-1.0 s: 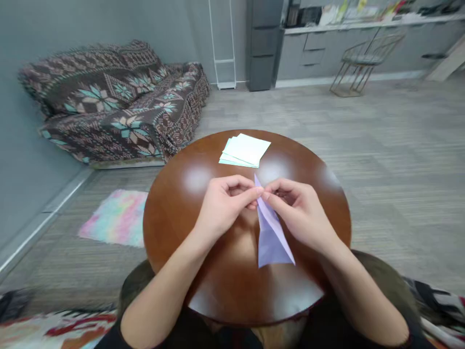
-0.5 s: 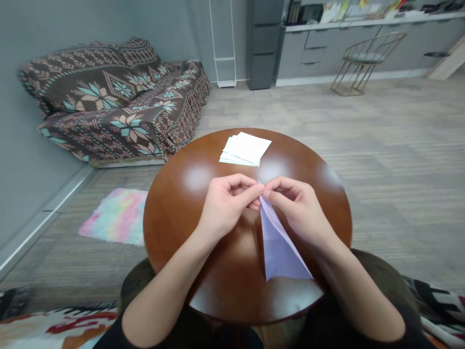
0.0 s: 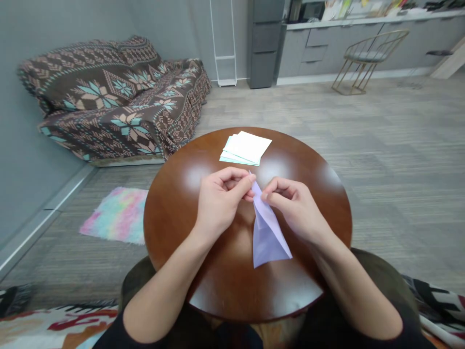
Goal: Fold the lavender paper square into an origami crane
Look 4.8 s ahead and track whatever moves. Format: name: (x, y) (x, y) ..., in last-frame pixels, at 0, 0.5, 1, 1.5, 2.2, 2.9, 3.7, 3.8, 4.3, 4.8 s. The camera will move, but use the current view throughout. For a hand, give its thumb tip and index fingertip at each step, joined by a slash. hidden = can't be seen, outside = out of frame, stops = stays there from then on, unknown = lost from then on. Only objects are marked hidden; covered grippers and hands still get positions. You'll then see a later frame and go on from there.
lavender origami paper: (267, 231) (268, 221) (262, 188) (283, 192) (279, 197) (269, 187) (270, 193) (270, 193) (277, 200) (276, 203)
left hand: (256, 176)/(252, 181) (265, 185)/(257, 196) (251, 170)/(244, 176) (266, 190)/(258, 192) (265, 188)/(261, 191) (264, 196)/(266, 199) (264, 195)/(265, 199) (264, 195)/(266, 199) (270, 198)/(270, 203) (267, 195)/(269, 200)
right hand: (263, 199)/(266, 203) (267, 199)/(267, 201) (277, 194)/(273, 167) (288, 188)/(278, 188) (279, 200)/(270, 190) (275, 194)/(268, 193) (275, 195)/(274, 195) (277, 195)/(274, 195) (279, 200)/(279, 201) (277, 199)/(278, 202)

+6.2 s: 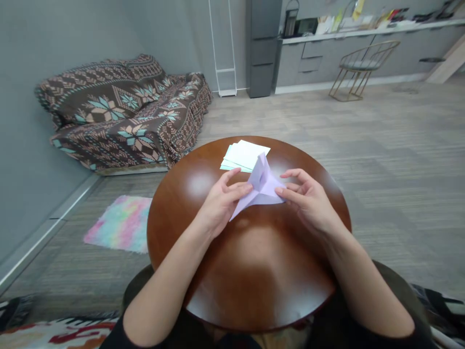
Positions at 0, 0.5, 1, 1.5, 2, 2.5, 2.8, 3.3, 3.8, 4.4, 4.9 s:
lavender origami paper: (260, 188) (251, 186) (252, 187) (255, 180) (262, 177) (263, 179) (262, 177) (264, 187) (265, 190) (263, 185) (261, 190)
left hand: (255, 186)/(246, 171) (255, 191)/(253, 177) (249, 182)/(244, 174) (247, 180)/(244, 170) (250, 183)/(249, 174) (252, 183)/(251, 173) (250, 181)/(246, 171) (253, 183)/(242, 174) (252, 183)/(243, 171) (246, 180)/(243, 172) (239, 171)/(255, 177)
right hand: (276, 189)/(284, 179) (276, 190)/(273, 188) (280, 189)/(271, 186) (280, 190)/(280, 171) (286, 182)/(286, 165) (283, 183)/(280, 177) (282, 187)/(285, 168) (281, 192)/(282, 178) (281, 194)/(279, 180) (282, 191)/(278, 183) (285, 199)/(269, 201)

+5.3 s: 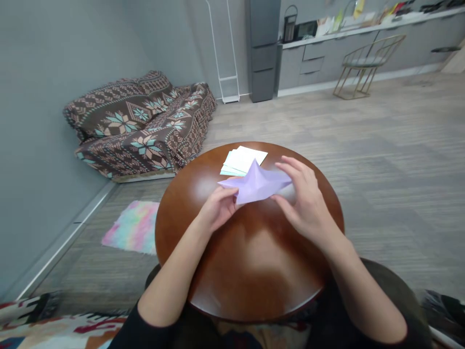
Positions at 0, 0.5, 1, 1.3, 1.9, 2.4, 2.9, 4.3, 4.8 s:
lavender origami paper: (254, 184) (254, 185) (261, 193) (259, 202) (255, 209) (257, 216) (260, 220) (261, 186) (262, 186)
left hand: (239, 190)/(243, 179) (246, 190)/(242, 181) (256, 201)/(254, 187) (257, 201)/(260, 198) (261, 204)/(261, 203) (265, 211)/(263, 215) (269, 216)/(262, 223) (259, 202)/(255, 193) (256, 199)/(258, 195)
right hand: (277, 194)/(273, 168) (274, 195)/(274, 174) (274, 194)/(272, 189) (267, 198)/(264, 199) (262, 201)/(262, 207) (259, 204)/(260, 209) (261, 199)/(265, 204) (262, 198)/(260, 195) (261, 199)/(258, 198)

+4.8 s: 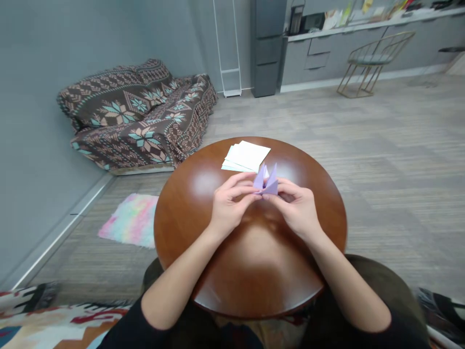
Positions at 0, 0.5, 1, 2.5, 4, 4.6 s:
lavender origami paper: (266, 182) (267, 183) (264, 185) (261, 227) (257, 224) (261, 226)
left hand: (259, 195)/(262, 191) (262, 193)/(255, 188) (266, 197)/(261, 179) (267, 198)/(264, 201) stops
right hand: (264, 196)/(261, 194) (266, 192)/(276, 182) (265, 192)/(266, 190) (265, 198)/(270, 204) (259, 207)/(263, 213) (259, 208)/(259, 215)

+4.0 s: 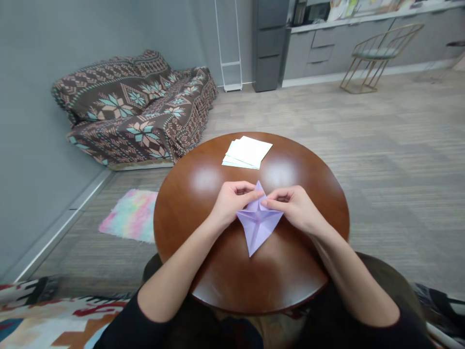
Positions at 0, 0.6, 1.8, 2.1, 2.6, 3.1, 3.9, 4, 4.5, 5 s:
lavender origami paper: (258, 220) (262, 223) (255, 228) (252, 238) (266, 235) (262, 227) (262, 223) (261, 222) (260, 225) (252, 234)
left hand: (266, 194)/(262, 196) (267, 196)/(262, 199) (269, 205)/(262, 208) (273, 220)/(263, 221) (269, 203)/(266, 207) (265, 198)/(263, 200) (266, 199)/(264, 202) (266, 200)/(265, 202) (272, 201)/(266, 205) (272, 216)/(265, 216)
right hand: (261, 203)/(265, 209) (260, 204)/(260, 212) (268, 198)/(267, 203) (268, 205)/(265, 206) (266, 200)/(269, 202) (260, 209)/(271, 217) (264, 210)/(269, 217) (263, 210)/(269, 217) (262, 211)/(267, 218) (270, 201)/(267, 199)

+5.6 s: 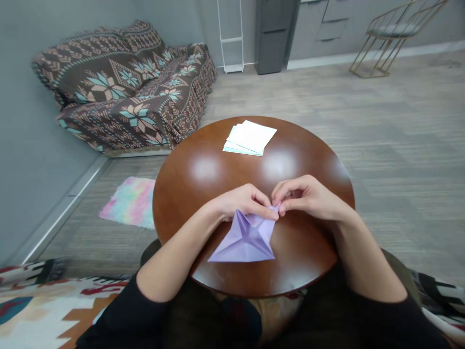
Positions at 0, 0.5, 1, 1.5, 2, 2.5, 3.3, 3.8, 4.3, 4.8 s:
lavender origami paper: (247, 238) (250, 236) (251, 237) (254, 163) (253, 171) (267, 177) (266, 203) (268, 203) (265, 203) (276, 193)
left hand: (283, 222)/(271, 221) (281, 216)/(274, 218) (282, 218)/(275, 219) (217, 156)/(248, 154) (260, 184)/(242, 153) (270, 200)/(258, 174) (274, 199)/(269, 201) (269, 188)/(266, 190) (266, 185)/(260, 189) (263, 186)/(258, 185)
right hand: (276, 211)/(277, 209) (275, 210)/(275, 209) (277, 211)/(276, 209) (282, 175)/(285, 174) (272, 183)/(273, 183) (278, 180)/(282, 170) (271, 183)/(270, 190) (268, 190)/(270, 197) (266, 190)/(266, 201) (271, 184)/(273, 188)

